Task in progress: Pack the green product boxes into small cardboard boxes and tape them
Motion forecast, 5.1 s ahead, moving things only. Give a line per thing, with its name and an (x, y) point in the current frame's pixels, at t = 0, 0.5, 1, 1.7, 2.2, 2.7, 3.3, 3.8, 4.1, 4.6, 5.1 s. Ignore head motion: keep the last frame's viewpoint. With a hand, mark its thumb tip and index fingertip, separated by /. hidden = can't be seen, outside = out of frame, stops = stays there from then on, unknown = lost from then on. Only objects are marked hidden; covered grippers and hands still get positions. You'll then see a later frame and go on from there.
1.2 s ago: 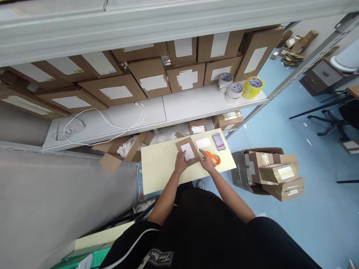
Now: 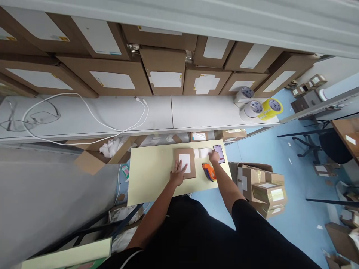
white adhesive label: (205, 152) (209, 157) (219, 168) (217, 181) (204, 186) (201, 188) (161, 189) (111, 185) (126, 165) (91, 183) (170, 171)
left hand: (187, 177)/(188, 164) (199, 160)/(199, 152) (212, 162)/(208, 160) (211, 182)/(205, 178) (204, 195)/(197, 186) (200, 194)/(193, 183) (144, 191)/(161, 182) (100, 189)/(116, 183) (31, 204)/(56, 196) (92, 197)/(93, 192) (165, 187)/(160, 173)
right hand: (208, 153)/(210, 152) (215, 158)/(214, 161) (229, 169)/(225, 169) (219, 181)/(218, 175) (217, 200)/(211, 194) (215, 203)/(212, 200) (170, 195)/(172, 191) (123, 187)/(135, 185) (120, 165)/(129, 163) (100, 177)/(109, 182) (167, 176)/(173, 182)

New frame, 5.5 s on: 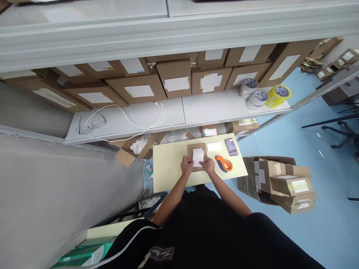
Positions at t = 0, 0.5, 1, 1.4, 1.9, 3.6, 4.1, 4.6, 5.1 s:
small brown cardboard box: (197, 157) (197, 157) (197, 157) (191, 157) (185, 159) (305, 218) (296, 241) (296, 241) hidden
white adhesive label: (198, 157) (198, 156) (198, 156) (186, 158) hidden hidden hidden hidden hidden
left hand: (192, 161)/(189, 159) (194, 161)/(191, 159) (198, 161)/(198, 153) (184, 159)/(181, 155) (184, 170)/(181, 160) (307, 216)/(307, 203) (299, 206)/(298, 195) (278, 194)/(279, 190) (242, 177)/(241, 169)
right hand: (198, 162)/(204, 163) (200, 161)/(204, 160) (203, 163)/(205, 161) (204, 167)/(208, 163) (188, 170)/(189, 166) unknown

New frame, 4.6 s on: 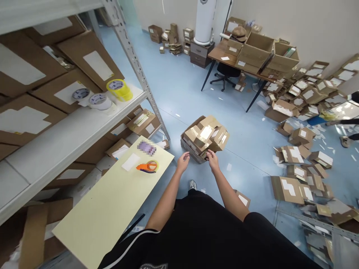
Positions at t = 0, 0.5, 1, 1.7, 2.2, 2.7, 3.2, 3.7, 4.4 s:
orange and blue tape dispenser: (148, 167) (149, 168) (156, 167) (125, 180) (90, 184) (92, 181) (104, 178) (110, 173) (101, 174)
left hand: (189, 156)/(189, 152) (157, 171)/(154, 165) (132, 199)/(131, 194) (77, 218)/(83, 209) (15, 232)/(32, 219) (38, 203)/(49, 203) (59, 184)/(70, 184) (66, 178)/(77, 177) (39, 180)/(51, 177)
right hand: (207, 152)/(207, 150) (170, 161)/(170, 156) (150, 176)/(149, 173) (106, 200)/(111, 188) (66, 204)/(71, 201) (70, 191)/(74, 192) (95, 186)/(90, 178) (101, 181)/(98, 172) (95, 181)/(93, 170)

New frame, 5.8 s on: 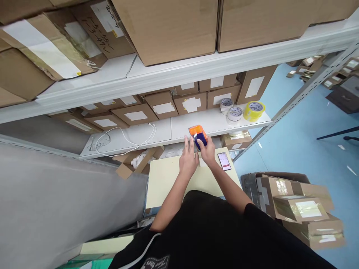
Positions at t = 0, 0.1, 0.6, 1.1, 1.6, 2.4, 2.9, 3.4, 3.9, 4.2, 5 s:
orange and blue tape dispenser: (199, 137) (199, 135) (209, 120) (211, 122) stops
green and pink product box: hidden hidden hidden hidden outside outside outside outside outside (124, 231) (183, 175)
left hand: (196, 153)/(192, 137) (196, 153)/(196, 137) (186, 158)/(183, 145) (162, 176)/(158, 166) (128, 228)/(119, 223) outside outside outside outside (116, 253)/(113, 242) (183, 183)/(178, 175)
right hand: (199, 139)/(202, 136) (200, 136)/(202, 135) (208, 123)/(211, 119) (192, 139)/(193, 129) (142, 198)/(138, 189) outside outside outside outside (123, 245)/(122, 232) (184, 181)/(184, 178)

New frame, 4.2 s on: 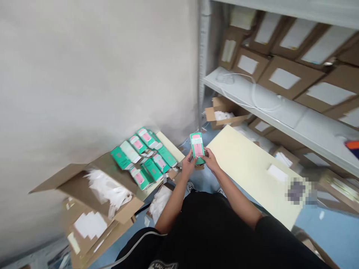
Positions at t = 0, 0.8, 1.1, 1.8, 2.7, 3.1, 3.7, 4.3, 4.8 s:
green and pink product box: (197, 148) (252, 157) (244, 161) (253, 151) (250, 152) (248, 150) stops
left hand: (198, 157)/(193, 148) (254, 164)/(249, 154) (245, 168)/(242, 162) (249, 154)/(252, 152) (250, 151)/(246, 148) (248, 152)/(250, 143) (242, 150)/(252, 145) (244, 153)/(251, 145) (243, 155)/(251, 147)
right hand: (200, 156)/(201, 148) (256, 164)/(253, 161) (244, 169)/(243, 167) (250, 156)/(256, 153) (247, 158)/(254, 153) (246, 155)/(250, 146) (247, 153)/(253, 148) (248, 154)/(249, 151) (242, 153)/(249, 152)

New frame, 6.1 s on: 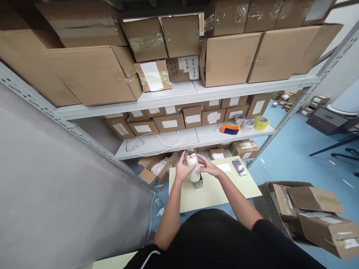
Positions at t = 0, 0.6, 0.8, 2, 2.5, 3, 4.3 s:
white bottle with metal lid: (193, 167) (199, 152) (199, 153) (194, 166) (198, 174) (198, 177) hidden
left hand: (196, 164)/(185, 150) (201, 149)/(186, 138) (201, 149)/(185, 138) (195, 169)/(195, 158) (198, 178)/(200, 168) (192, 175)/(192, 175) (197, 180)/(195, 173)
right hand: (196, 170)/(194, 156) (199, 168)/(206, 146) (199, 166)/(205, 147) (203, 173)/(204, 176) (201, 173)/(203, 178) (201, 175)/(202, 176) unknown

